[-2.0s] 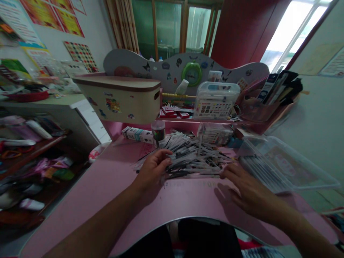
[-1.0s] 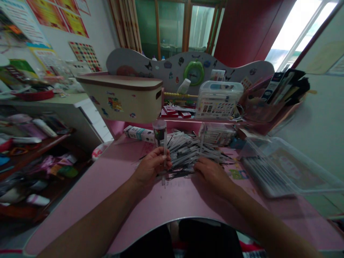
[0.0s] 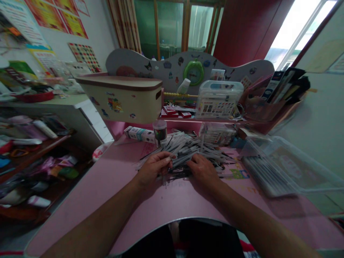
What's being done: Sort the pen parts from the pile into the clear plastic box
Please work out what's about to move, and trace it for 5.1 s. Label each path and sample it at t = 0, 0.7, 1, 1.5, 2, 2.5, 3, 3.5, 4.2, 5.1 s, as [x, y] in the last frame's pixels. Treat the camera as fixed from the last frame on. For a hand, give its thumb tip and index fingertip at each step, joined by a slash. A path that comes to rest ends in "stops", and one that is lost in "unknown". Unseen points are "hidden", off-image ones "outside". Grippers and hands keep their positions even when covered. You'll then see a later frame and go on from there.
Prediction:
translucent pen barrel: [169, 156] [173, 155] [173, 155] [173, 155] [173, 157] [167, 149] [165, 150] [164, 150] [165, 152] [178, 166]
left hand: [172, 159]/[174, 157] [172, 160]/[176, 158] [171, 160]/[177, 158] [171, 160]/[176, 158] [176, 164]/[179, 165] [170, 158]/[168, 146] [172, 161]/[161, 137] [172, 160]/[164, 140] [172, 160]/[163, 140] [178, 170]/[184, 165]
right hand: [190, 171]/[188, 170] [215, 155]/[211, 156] [216, 156]/[213, 156] [215, 156]/[212, 157] [208, 163]/[209, 146] [202, 164]/[197, 164] [187, 176]/[184, 173] [191, 171]/[186, 173] [185, 172]/[183, 175] [200, 161]/[194, 160]

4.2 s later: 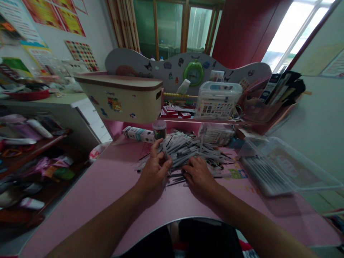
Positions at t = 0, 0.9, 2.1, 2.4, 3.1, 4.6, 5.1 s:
translucent pen barrel: [165, 152] [178, 166] [180, 168] [181, 170] [181, 171] [180, 171] [152, 145]
left hand: [171, 160]/[163, 140] [177, 170]/[183, 165] [179, 174]/[183, 174] [181, 175]/[184, 180] [180, 175]/[185, 174] [178, 173]/[183, 173] [155, 146]/[155, 147]
right hand: [185, 172]/[183, 175] [200, 161]/[194, 161] [195, 165]/[192, 168] [196, 166]/[192, 166] [196, 168]/[194, 170] [194, 167]/[197, 176] [192, 171]/[190, 175]

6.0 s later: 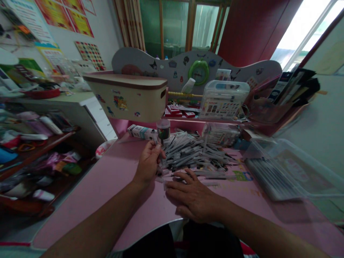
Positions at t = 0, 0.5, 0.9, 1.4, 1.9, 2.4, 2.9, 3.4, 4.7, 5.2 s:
translucent pen barrel: [157, 145] [158, 144] [159, 146] [164, 150] [175, 158] [175, 160] [177, 162] [178, 163] hidden hidden
left hand: [161, 145]/[161, 147] [162, 145]/[161, 148] [164, 146]/[162, 148] [168, 148]/[167, 151] [176, 155]/[173, 155] [176, 157]/[173, 158] [182, 163]/[177, 161] [183, 163]/[178, 163] [179, 161]/[177, 157] [178, 160]/[176, 156]
right hand: [176, 213]/[164, 194] [174, 215]/[162, 203] [175, 214]/[169, 213] [180, 195]/[179, 193] [191, 174]/[188, 172] [191, 173]/[189, 172] [193, 173]/[191, 174] [191, 172]/[192, 174] unknown

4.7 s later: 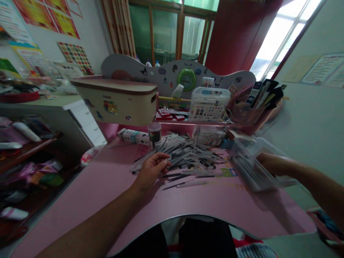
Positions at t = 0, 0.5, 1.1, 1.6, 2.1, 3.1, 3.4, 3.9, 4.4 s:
translucent pen barrel: hidden hidden [191, 172] [188, 171] [178, 167] [157, 156] [154, 155] stops
left hand: [170, 161]/[168, 158] [169, 161]/[167, 157] [167, 159]/[166, 157] [168, 160]/[166, 157] [179, 174]/[178, 163] [157, 151]/[160, 156] [152, 151]/[156, 154] stops

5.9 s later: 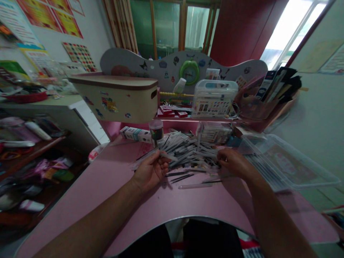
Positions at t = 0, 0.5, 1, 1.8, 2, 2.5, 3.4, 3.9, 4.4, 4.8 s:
translucent pen barrel: [163, 156] [167, 156] [166, 156] [169, 158] stops
left hand: [160, 153]/[164, 155] [162, 154]/[166, 155] [163, 154]/[167, 154] [169, 157]/[172, 155] [170, 158]/[172, 155] [171, 158]/[173, 156] [172, 159]/[174, 157] [172, 158]/[174, 157] [171, 159]/[174, 157] [168, 157]/[172, 156]
right hand: [222, 161]/[220, 163] [222, 167]/[220, 168] [212, 160]/[206, 158] [192, 160]/[194, 159] [192, 161]/[194, 160] [193, 160]/[192, 164] [194, 161]/[194, 168] [194, 163]/[193, 164] [193, 165]/[194, 166] [195, 161]/[195, 166]

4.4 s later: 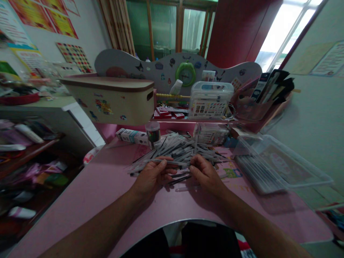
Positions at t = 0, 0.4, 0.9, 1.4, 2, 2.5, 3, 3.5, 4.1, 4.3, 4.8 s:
translucent pen barrel: [169, 162] [168, 161] [169, 162] [168, 162] [163, 166] [165, 184] [170, 188] [170, 187] [179, 175] [179, 176] [179, 178]
left hand: [168, 161]/[171, 160] [165, 159]/[169, 159] [166, 159]/[169, 160] [165, 159]/[168, 160] [161, 156]/[163, 162] [172, 164]/[174, 170] [176, 168]/[177, 174] [181, 177]/[182, 181] [183, 179]/[184, 186] [183, 182]/[185, 189] [180, 182]/[184, 190]
right hand: [190, 167]/[191, 168] [192, 163]/[192, 168] [187, 165]/[189, 175] [188, 169]/[187, 169] [189, 168]/[187, 173] [186, 169]/[183, 170] [185, 171]/[181, 174] [189, 162]/[187, 159] [187, 170]/[184, 171] [186, 172]/[184, 175] [183, 174]/[182, 175]

